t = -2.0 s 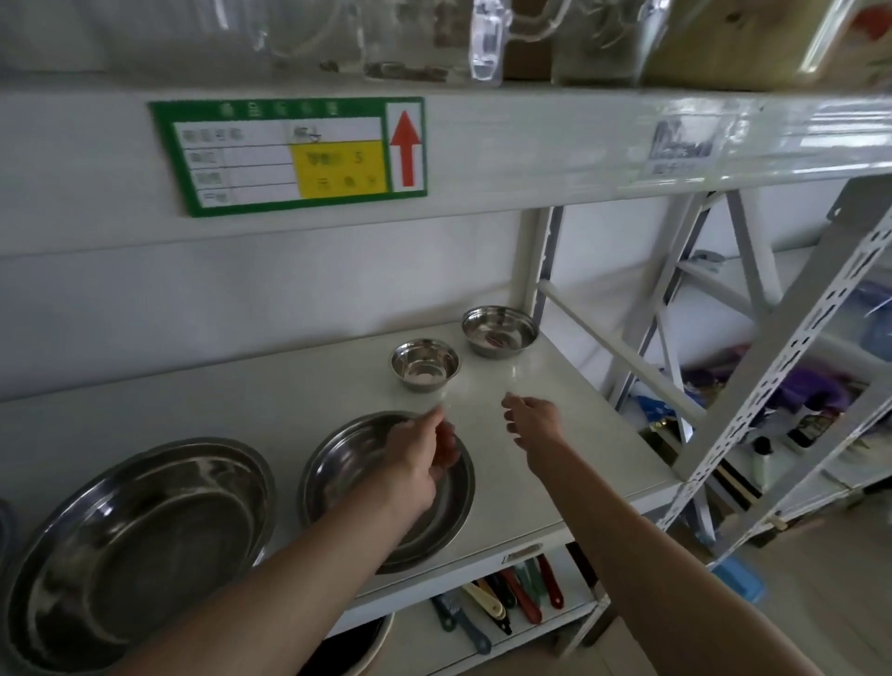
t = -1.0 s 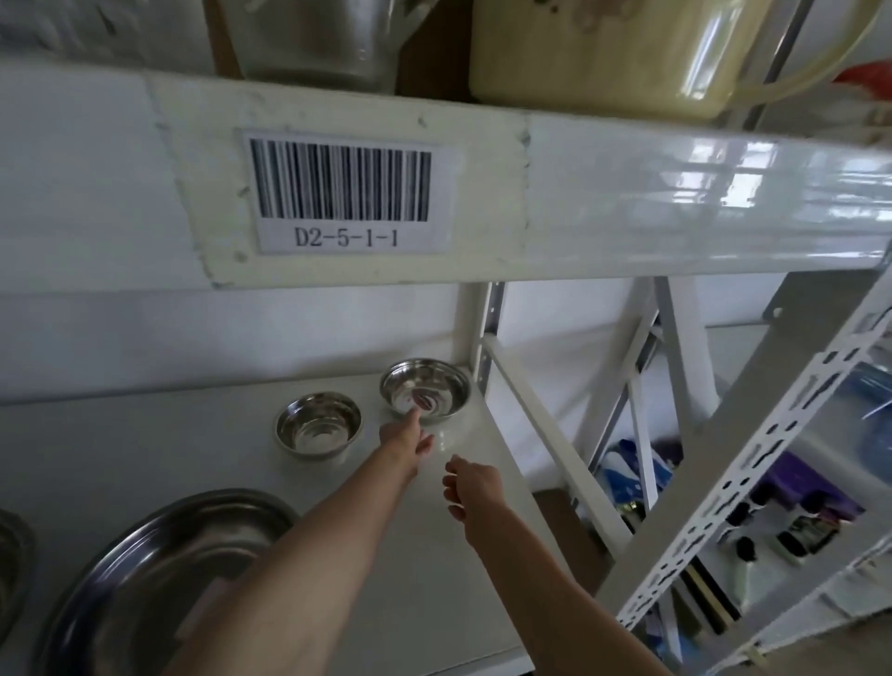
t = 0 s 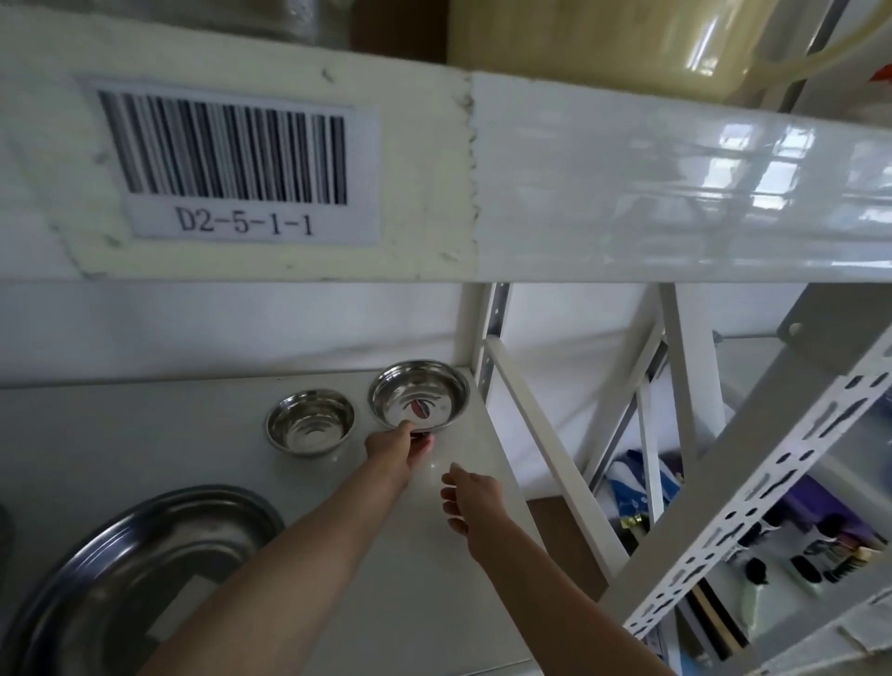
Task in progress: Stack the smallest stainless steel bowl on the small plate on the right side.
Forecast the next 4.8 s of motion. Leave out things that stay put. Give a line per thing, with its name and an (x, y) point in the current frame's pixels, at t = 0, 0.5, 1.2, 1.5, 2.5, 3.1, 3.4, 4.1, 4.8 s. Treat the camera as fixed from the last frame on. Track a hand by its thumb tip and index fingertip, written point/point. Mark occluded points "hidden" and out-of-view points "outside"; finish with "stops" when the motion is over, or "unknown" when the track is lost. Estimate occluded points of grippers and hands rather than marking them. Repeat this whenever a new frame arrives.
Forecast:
smallest steel bowl: (309, 422) (309, 422) (309, 422) (316, 423) (400, 446) (495, 512) (502, 529) (501, 536) (504, 527)
small steel bowl with red sticker: (418, 396) (368, 391) (192, 424) (169, 449) (293, 451) (384, 507) (384, 535) (372, 541) (384, 521)
left hand: (420, 424)/(421, 433) (373, 429)/(371, 428) (198, 474)/(216, 472) (175, 503)/(192, 492) (286, 509)/(295, 500) (387, 564)/(393, 560) (391, 598)/(391, 593) (361, 607)/(364, 603) (319, 657)/outside
right hand: (455, 469)/(442, 484) (417, 471)/(408, 488) (344, 425)/(349, 445) (327, 435)/(334, 445) (398, 474)/(402, 478) (508, 548)/(508, 556) (517, 569)/(517, 578) (532, 575)/(519, 587) (485, 608)/(470, 639)

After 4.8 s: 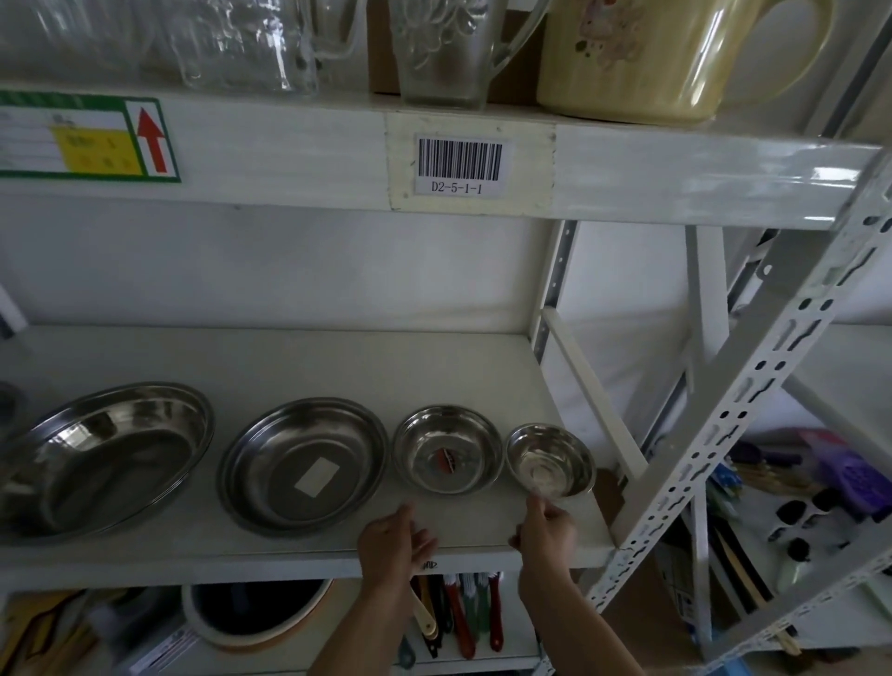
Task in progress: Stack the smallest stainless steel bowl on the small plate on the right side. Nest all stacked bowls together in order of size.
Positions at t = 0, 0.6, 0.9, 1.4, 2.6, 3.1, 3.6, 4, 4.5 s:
deep shiny steel basin: (100, 461) (100, 461) (100, 461) (100, 461) (117, 443) outside outside outside outside
left hand: (414, 507)/(418, 525) (343, 446)/(353, 450) (237, 448)/(238, 451) (7, 499)/(21, 494) outside outside outside outside outside
right hand: (533, 495)/(521, 514) (409, 406)/(404, 423) (326, 383)/(316, 410) (203, 383)/(205, 405) (202, 375)/(225, 386) (85, 327)/(102, 326) (2, 364)/outside (3, 388)/(3, 398) (3, 391)/(15, 397)

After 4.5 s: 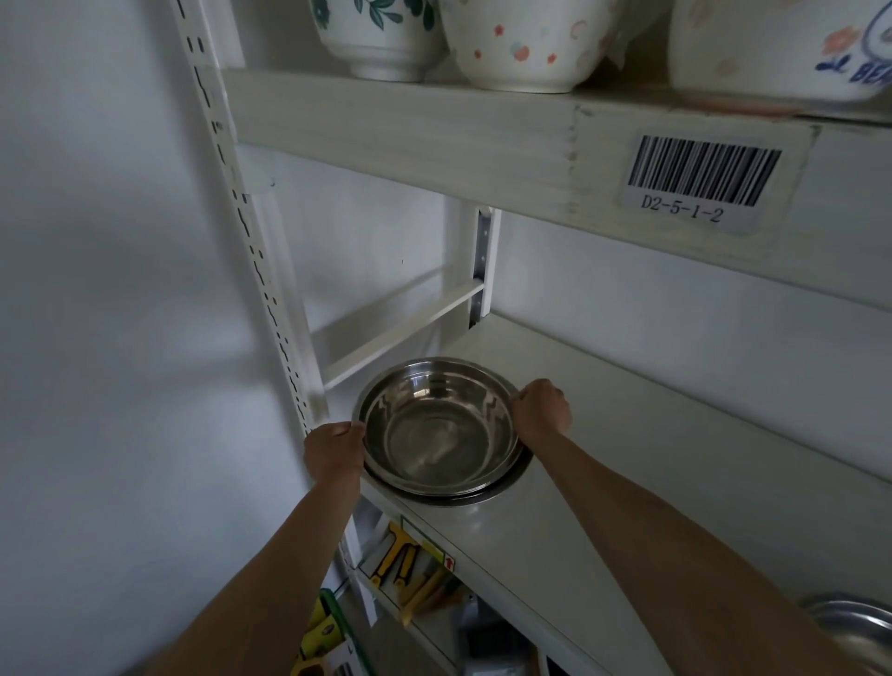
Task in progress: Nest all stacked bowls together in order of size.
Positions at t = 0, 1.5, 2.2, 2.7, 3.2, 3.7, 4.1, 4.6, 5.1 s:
steel dish with white label: (853, 630) (853, 630) (853, 630) (853, 630) (853, 630) (853, 630) (853, 630) outside outside
deep shiny steel basin: (438, 428) (490, 447) (567, 506) (603, 534) (620, 543) stops
wide steel basin with orange sticker: (443, 499) (488, 526) (562, 604) (595, 641) (614, 652) stops
left hand: (359, 425)/(367, 435) (418, 433)/(409, 433) (492, 454)/(487, 452) (527, 464)/(519, 459) (563, 447)/(554, 430) outside outside (798, 661)/(794, 656) (815, 626)/(826, 623)
right hand: (520, 399)/(520, 405) (569, 436)/(571, 439) (671, 525)/(662, 530) (717, 577)/(702, 577) (737, 651)/(713, 670) outside outside outside outside

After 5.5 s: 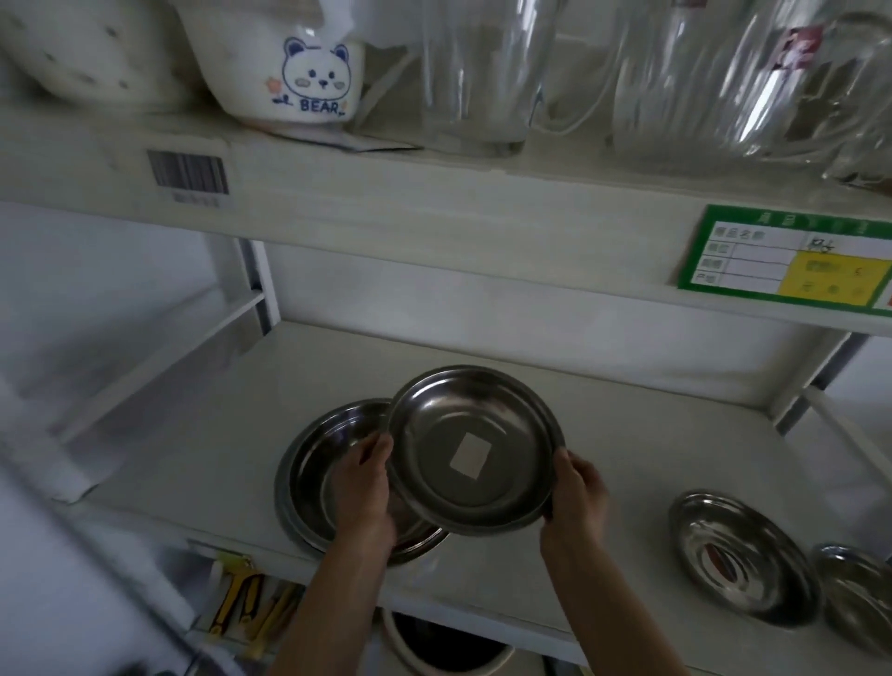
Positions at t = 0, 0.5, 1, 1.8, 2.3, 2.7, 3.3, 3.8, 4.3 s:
steel dish with white label: (474, 449) (381, 460) (376, 470) (375, 475) (379, 476) (398, 475) (488, 475) (508, 489) (533, 503)
deep shiny steel basin: (328, 467) (328, 467) (328, 467) (328, 467) (374, 549) (392, 548) (482, 551) (499, 565) (529, 565)
wide steel basin with orange sticker: (290, 509) (290, 509) (290, 509) (290, 509) (374, 562) (391, 561) (481, 564) (498, 577) (537, 582)
left hand: (390, 435)/(394, 428) (298, 459)/(299, 457) (297, 470)/(292, 475) (301, 483)/(285, 474) (296, 471)/(297, 478) (319, 468)/(314, 468) (412, 450)/(406, 450) (431, 463)/(425, 464) (449, 427)/(433, 421)
right hand: (555, 453)/(550, 458) (457, 450)/(457, 454) (452, 463)/(458, 469) (449, 463)/(467, 466) (467, 450)/(458, 465) (491, 454)/(479, 469) (582, 474)/(569, 486) (602, 490)/(590, 497) (650, 475)/(648, 473)

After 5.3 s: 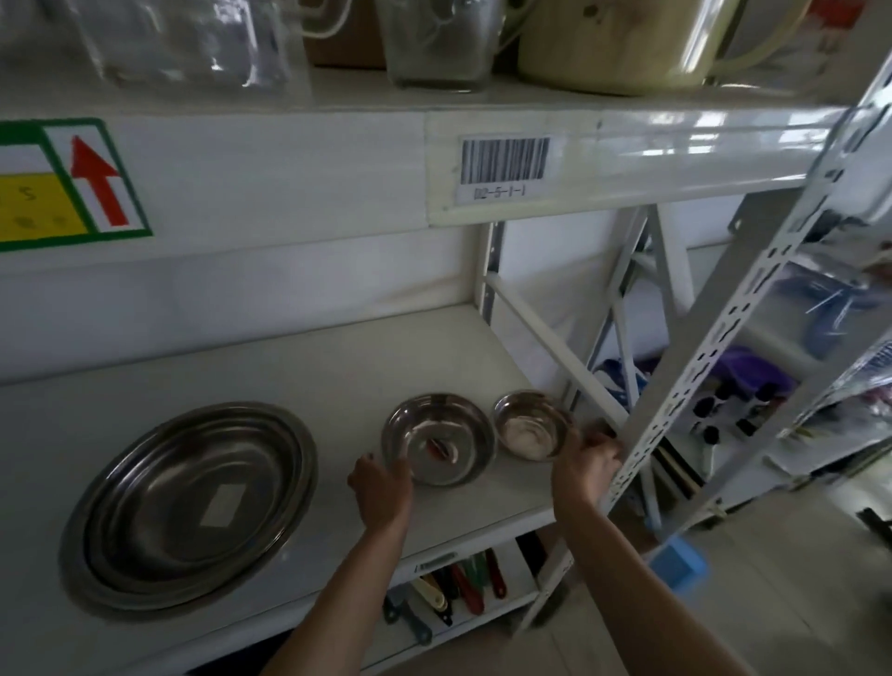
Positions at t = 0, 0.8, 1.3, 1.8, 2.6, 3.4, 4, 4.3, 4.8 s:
smallest steel bowl: (532, 425) (533, 422) (491, 389) (398, 373) (234, 406) (204, 479) (196, 491) (204, 490) (207, 490)
small steel bowl with red sticker: (438, 439) (434, 430) (378, 389) (240, 405) (194, 474) (198, 530) (203, 537) (213, 534) (214, 537)
steel dish with white label: (199, 499) (199, 499) (199, 499) (199, 499) (199, 499) (199, 499) (190, 562) (204, 557) (209, 558)
deep shiny steel basin: (188, 583) (188, 583) (188, 583) (188, 583) (188, 583) (188, 583) (192, 584) (207, 578) (213, 580)
wide steel basin with orange sticker: (170, 608) (170, 608) (170, 608) (170, 608) (170, 608) (170, 608) (182, 605) (201, 597) (209, 597)
left hand: (401, 454)/(374, 462) (405, 453)/(401, 462) (342, 404)/(357, 421) (216, 436)/(224, 435) (145, 504)/(120, 489) (154, 525)/(154, 524) (109, 491)/(61, 475) (156, 492)/(63, 498) (159, 503)/(76, 501)
right hand: (576, 430)/(594, 443) (559, 443)/(563, 442) (521, 411)/(514, 406) (432, 388)/(425, 389) (282, 395)/(275, 414) (251, 442)/(258, 446) (240, 442)/(260, 417) (246, 446)/(298, 419) (251, 456)/(296, 420)

